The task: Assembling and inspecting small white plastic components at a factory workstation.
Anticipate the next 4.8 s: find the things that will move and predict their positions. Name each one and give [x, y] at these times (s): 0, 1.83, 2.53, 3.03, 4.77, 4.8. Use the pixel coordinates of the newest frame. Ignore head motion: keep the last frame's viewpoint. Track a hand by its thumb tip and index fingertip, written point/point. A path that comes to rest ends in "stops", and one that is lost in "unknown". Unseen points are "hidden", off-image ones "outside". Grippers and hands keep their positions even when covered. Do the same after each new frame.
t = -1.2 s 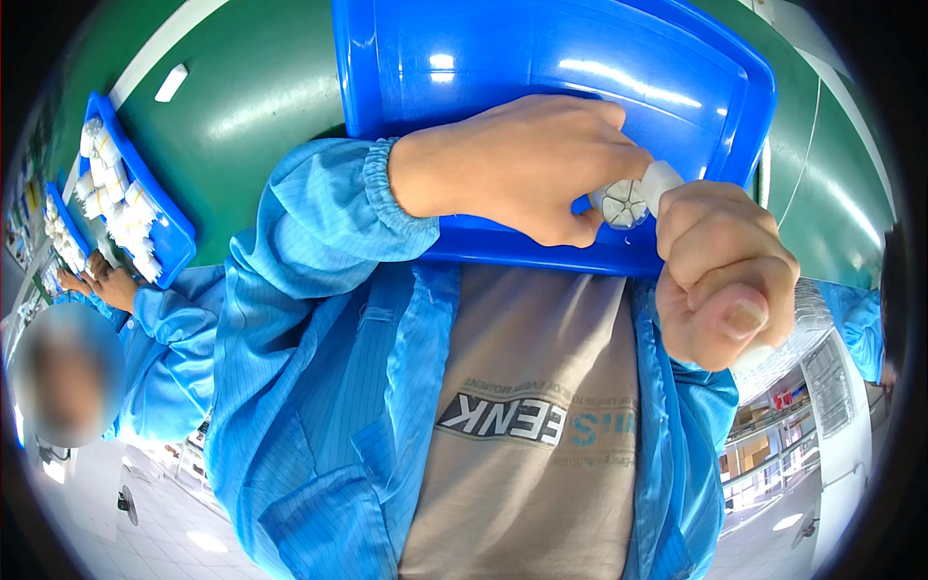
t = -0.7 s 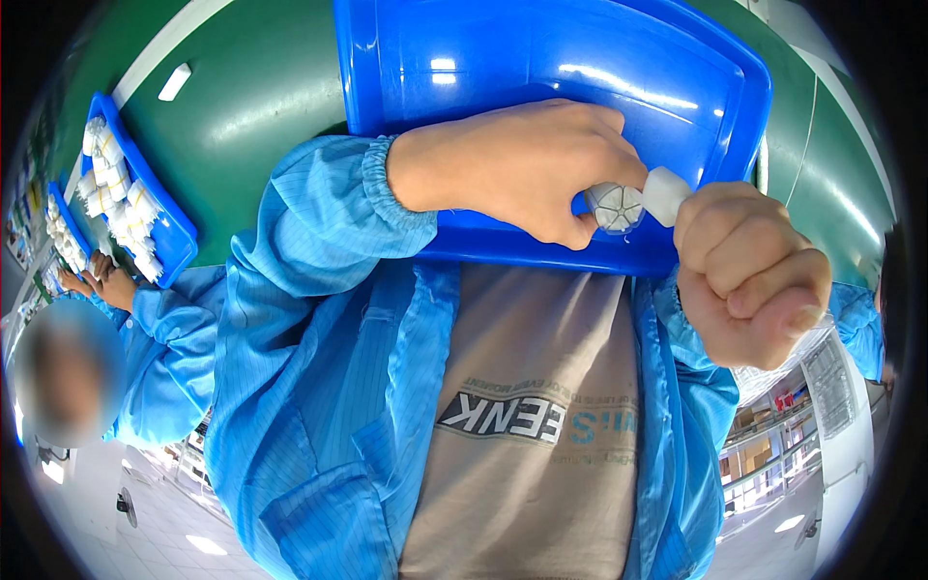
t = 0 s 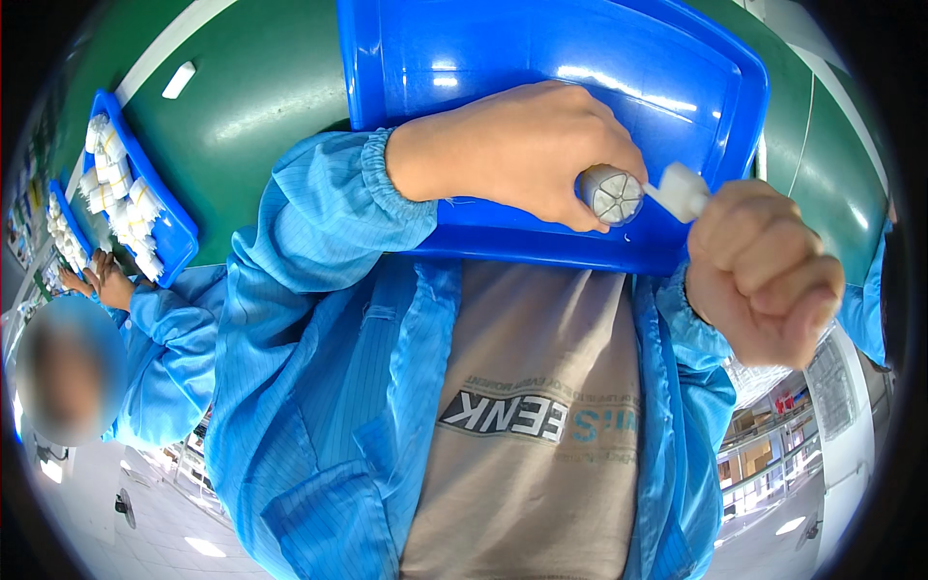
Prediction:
blue plastic tray: [555, 116] [555, 116] [376, 160] [207, 235] [146, 229] [146, 229]
blue plastic tray: [136, 193] [136, 193] [161, 210] [116, 264] [503, 85] [501, 86]
white hammer-shaped pressing tool: [725, 232] [741, 166] [615, 189] [319, 190] [734, 145] [736, 138]
right hand: [826, 334]/[766, 308] [728, 148]/[732, 131] [539, 143]/[529, 113] [261, 206]/[279, 196] [716, 106]/[721, 92] [717, 103]/[723, 88]

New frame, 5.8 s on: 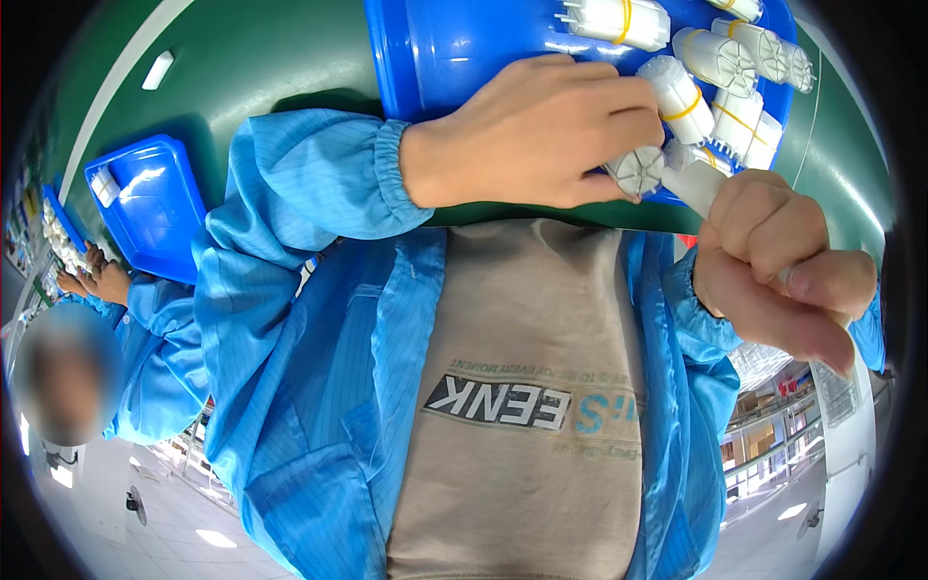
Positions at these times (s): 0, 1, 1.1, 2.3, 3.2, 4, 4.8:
white hammer-shaped pressing tool: [747, 225] [757, 215] [755, 213] [726, 210] [723, 222] [735, 218] [820, 237]
banded bundle of white plastic parts: [635, 167] [631, 168] [628, 168] [625, 164] [627, 168] [627, 167] [619, 14]
left hand: [606, 178]/[654, 142] [607, 180]/[653, 137] [603, 183]/[650, 140] [594, 187]/[646, 126] [605, 191]/[640, 150] [611, 191]/[648, 145] [619, 81]/[643, 33]
right hand: [824, 395]/[794, 285] [852, 287]/[801, 270] [851, 294]/[802, 273] [780, 276]/[748, 257] [769, 284]/[747, 258] [791, 303]/[769, 276] [859, 293]/[837, 258]

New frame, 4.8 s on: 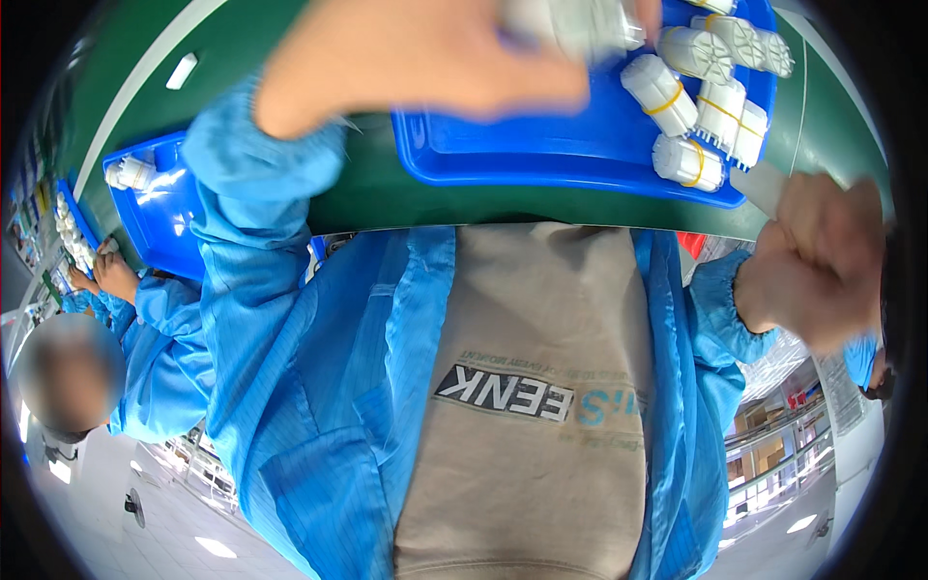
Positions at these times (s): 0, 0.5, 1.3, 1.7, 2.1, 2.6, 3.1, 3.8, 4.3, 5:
white hammer-shaped pressing tool: [805, 217] [630, 76] [772, 165] [714, 182] [708, 205] [728, 196] [715, 201] [685, 218] [723, 194] [691, 198]
banded bundle of white plastic parts: [579, 35] [566, 38] [547, 79] [603, 148] [616, 153] [620, 164] [617, 166] stops
right hand: [851, 268]/[825, 237] [587, 83]/[584, 17] [827, 127]/[770, 152] [831, 226]/[761, 229] [719, 189]/[697, 181] [837, 245]/[768, 247] [801, 245]/[741, 245] [715, 265]/[704, 248] [821, 262]/[765, 253] [718, 208]/[694, 193]

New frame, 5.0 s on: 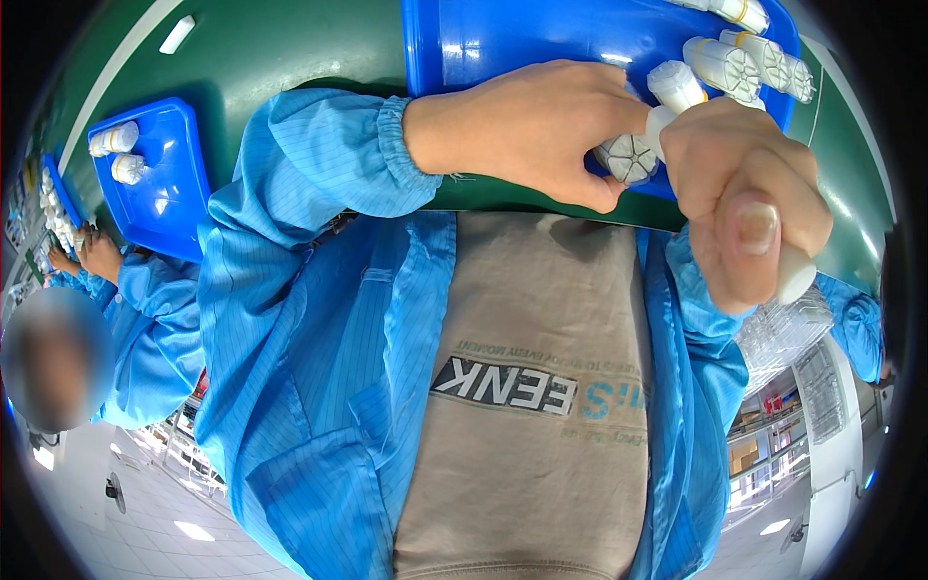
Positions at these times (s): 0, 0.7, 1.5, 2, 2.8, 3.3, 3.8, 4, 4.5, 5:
white hammer-shaped pressing tool: [725, 196] [717, 201] [734, 205] [755, 204] [721, 200] [801, 210] [657, 89] [577, 35] stops
banded bundle of white plastic parts: [626, 155] [626, 154] [627, 156] [627, 155] [624, 151] [616, 148] [590, 169] [596, 162] [613, 159] [600, 140]
left hand: [615, 195]/[639, 144] [610, 186]/[632, 137] [607, 183]/[635, 142] [624, 191]/[646, 132] [601, 181]/[623, 136] [602, 158]/[626, 115] [599, 179]/[608, 131] [590, 180]/[623, 136] [599, 179]/[632, 139] [611, 160]/[610, 111]
right hand: [756, 208]/[722, 193] [713, 234]/[702, 199] [764, 232]/[732, 223] [802, 243]/[766, 240] [723, 217]/[707, 206] [847, 179]/[815, 162] [764, 208]/[767, 198] [738, 163]/[740, 166] [778, 127]/[781, 128] [758, 183]/[753, 202]

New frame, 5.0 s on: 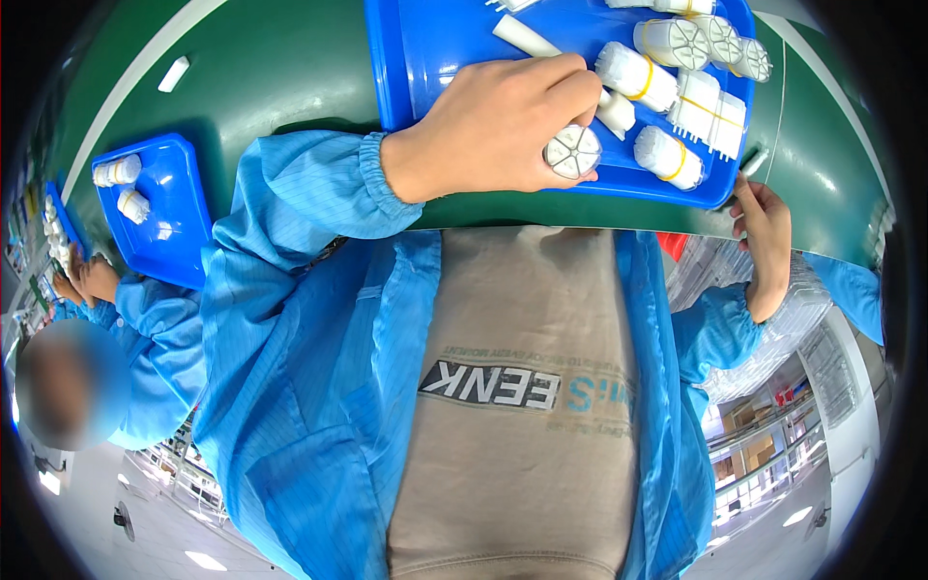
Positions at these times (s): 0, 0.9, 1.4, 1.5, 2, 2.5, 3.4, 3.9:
wrapped pen-like pick tool: [745, 174] [675, 190] [677, 175] [678, 188] [636, 193] [672, 203] [627, 208] [640, 214]
left hand: [586, 169]/[578, 122] [582, 147]/[570, 104] [582, 148]/[571, 102] [581, 148]/[569, 103] [580, 153]/[564, 106] [576, 154]/[557, 103] [567, 159]/[562, 101] [564, 162]/[562, 99]
right hand: [738, 175]/[736, 195] [666, 146]/[661, 142] [678, 148]/[670, 139] [685, 162]/[679, 149] [603, 175]/[623, 151] [649, 183]/[654, 161] [570, 180]/[591, 165] [610, 194]/[613, 173]

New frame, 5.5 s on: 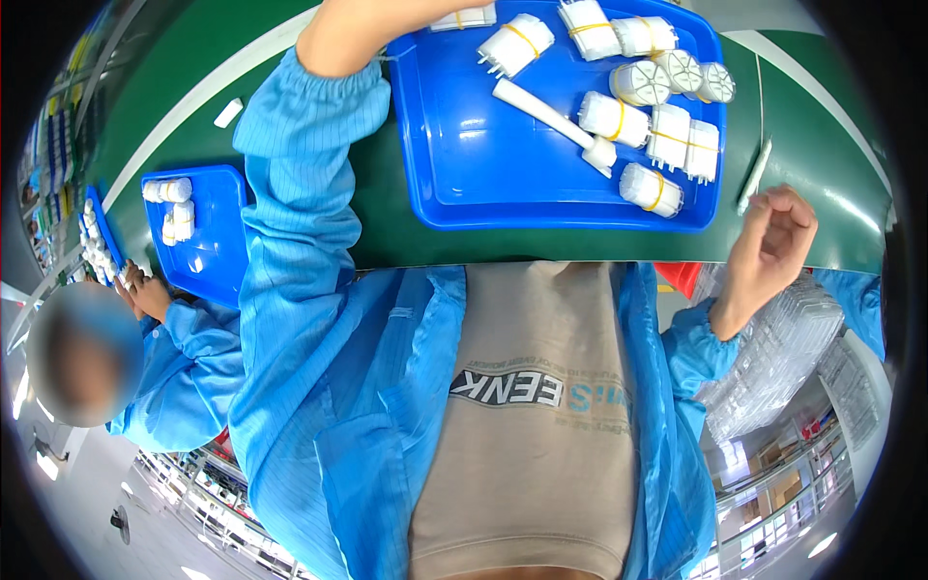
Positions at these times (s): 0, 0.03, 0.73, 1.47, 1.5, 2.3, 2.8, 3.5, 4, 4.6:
wrapped pen-like pick tool: [755, 175] [755, 175] [755, 175] [755, 175] [755, 175] [733, 278] [670, 253] [669, 257] [665, 269] [650, 274]
banded bundle of white plastic parts: hidden hidden [597, 218] [594, 224] [595, 222] [581, 208] [587, 211] [590, 212] stops
left hand: outside outside [623, 243]/[617, 200] [615, 251]/[607, 206] [615, 252]/[608, 205] [596, 234]/[596, 189] [597, 225]/[594, 190] stops
right hand: [759, 200]/[774, 201] [749, 194]/[769, 198] [727, 216]/[742, 208] [784, 208]/[794, 203] [777, 198]/[790, 194] [792, 300]/[717, 244] [676, 200]/[639, 224] [644, 198]/[631, 220] [658, 218]/[642, 235] [616, 232]/[627, 219]

